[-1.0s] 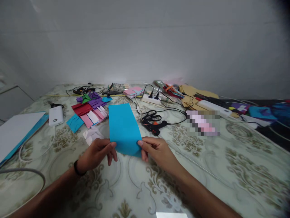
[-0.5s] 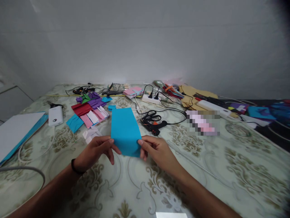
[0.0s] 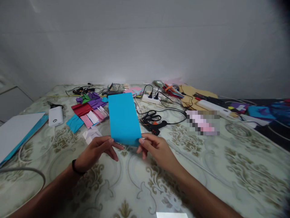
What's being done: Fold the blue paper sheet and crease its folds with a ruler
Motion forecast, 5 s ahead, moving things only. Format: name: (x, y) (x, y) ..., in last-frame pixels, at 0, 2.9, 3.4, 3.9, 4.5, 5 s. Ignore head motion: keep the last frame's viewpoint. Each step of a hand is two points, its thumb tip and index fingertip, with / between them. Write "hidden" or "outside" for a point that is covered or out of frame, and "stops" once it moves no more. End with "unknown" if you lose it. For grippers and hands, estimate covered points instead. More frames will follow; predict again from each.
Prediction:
blue paper sheet: (124, 120) (176, 204) (131, 162) (127, 151) (126, 148) (127, 144)
left hand: (115, 139)/(122, 148) (172, 212)/(158, 194) (129, 159)/(126, 150) unknown

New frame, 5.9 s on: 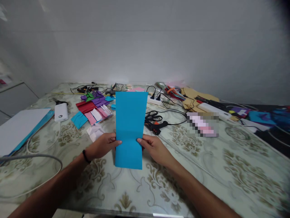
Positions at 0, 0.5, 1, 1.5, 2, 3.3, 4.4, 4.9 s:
blue paper sheet: (130, 130) (129, 126) (130, 123) (128, 121) (126, 125) (128, 134) (129, 136) (129, 138)
left hand: (123, 142)/(120, 147) (123, 140)/(121, 144) (124, 143)/(124, 144) (126, 144)/(125, 149) (123, 143)/(124, 148) (122, 137)/(123, 137) (121, 135)/(118, 138) (120, 135)/(117, 138)
right hand: (137, 138)/(139, 147) (137, 139)/(137, 146) (136, 138)/(137, 145) (134, 142)/(137, 148) (134, 144)/(134, 150) (136, 139)/(138, 147) (136, 139)/(139, 144) (138, 137)/(142, 144)

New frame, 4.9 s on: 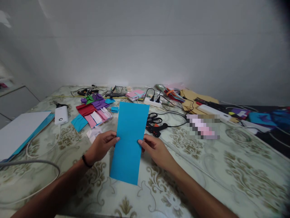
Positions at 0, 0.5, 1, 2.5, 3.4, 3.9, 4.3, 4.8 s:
blue paper sheet: (129, 142) (129, 145) (130, 145) (131, 149) (131, 158) (136, 161) (133, 164) (135, 169)
left hand: (120, 138)/(117, 141) (121, 141)/(116, 144) (122, 142)/(122, 145) (125, 142)/(124, 143) unknown
right hand: (138, 140)/(142, 148) (138, 141)/(142, 148) (137, 141)/(142, 148) (138, 142)/(136, 152) (138, 146)/(135, 155) (134, 150)/(131, 149) (131, 155)/(128, 149) (130, 154)/(129, 147)

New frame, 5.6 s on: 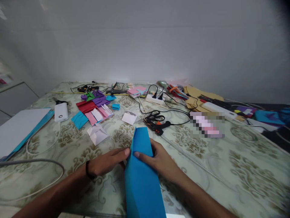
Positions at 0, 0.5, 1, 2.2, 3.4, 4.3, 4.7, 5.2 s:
blue paper sheet: (142, 171) (137, 172) (130, 177) (132, 145) (132, 167) (128, 192) (130, 186) (130, 180)
left hand: (130, 148)/(139, 160) (128, 150)/(139, 143) (130, 160)/(129, 130) (121, 138)/(123, 133) (120, 144)/(119, 143) (126, 161)/(125, 163) (123, 156)/(122, 159) (121, 151)/(121, 155)
right hand: (134, 151)/(134, 142) (131, 164)/(127, 146) (128, 186)/(117, 150) (146, 139)/(141, 136) (141, 146)/(140, 143) (132, 161)/(132, 163) (134, 157)/(135, 160) (138, 154)/(137, 157)

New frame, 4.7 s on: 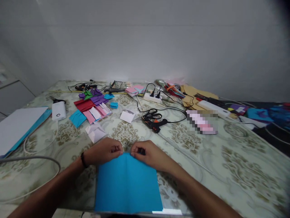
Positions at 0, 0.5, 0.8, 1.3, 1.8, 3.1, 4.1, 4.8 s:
blue paper sheet: (128, 182) (127, 176) (130, 180) (130, 178) (123, 172) (126, 170) (120, 168) (120, 168)
clear plastic ruler: hidden hidden hidden hidden hidden hidden (166, 175) (149, 151)
left hand: (121, 153)/(120, 156) (120, 148)/(119, 152) (123, 150)/(122, 153) (120, 148)/(120, 152) (118, 144)/(117, 148) (133, 177)/(138, 161) (120, 181)/(131, 160) (121, 174)/(125, 159)
right hand: (132, 154)/(132, 157) (136, 150)/(134, 153) (136, 154)/(133, 156) (137, 152)/(136, 155) (139, 150)/(138, 153) (181, 121)/(185, 123) (170, 196)/(162, 171) (127, 150)/(126, 145)

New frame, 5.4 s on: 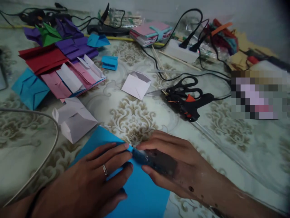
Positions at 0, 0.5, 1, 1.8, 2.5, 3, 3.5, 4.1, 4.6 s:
clear plastic ruler: (202, 191) (204, 186) (209, 193) (205, 190) (210, 191) (213, 192) (218, 194) (228, 199) (234, 203)
left hand: (121, 186)/(135, 172) (118, 182)/(133, 172) (121, 185)/(132, 171) (121, 184)/(136, 168) (121, 184)/(136, 168) (121, 183)/(138, 168) stops
right hand: (143, 166)/(137, 153) (147, 160)/(140, 147) (151, 162)/(144, 154) (147, 158)/(141, 150) (151, 158)/(144, 153) (154, 159)/(146, 154) (154, 163)/(147, 155) (161, 169)/(155, 163) (164, 173)/(157, 165)

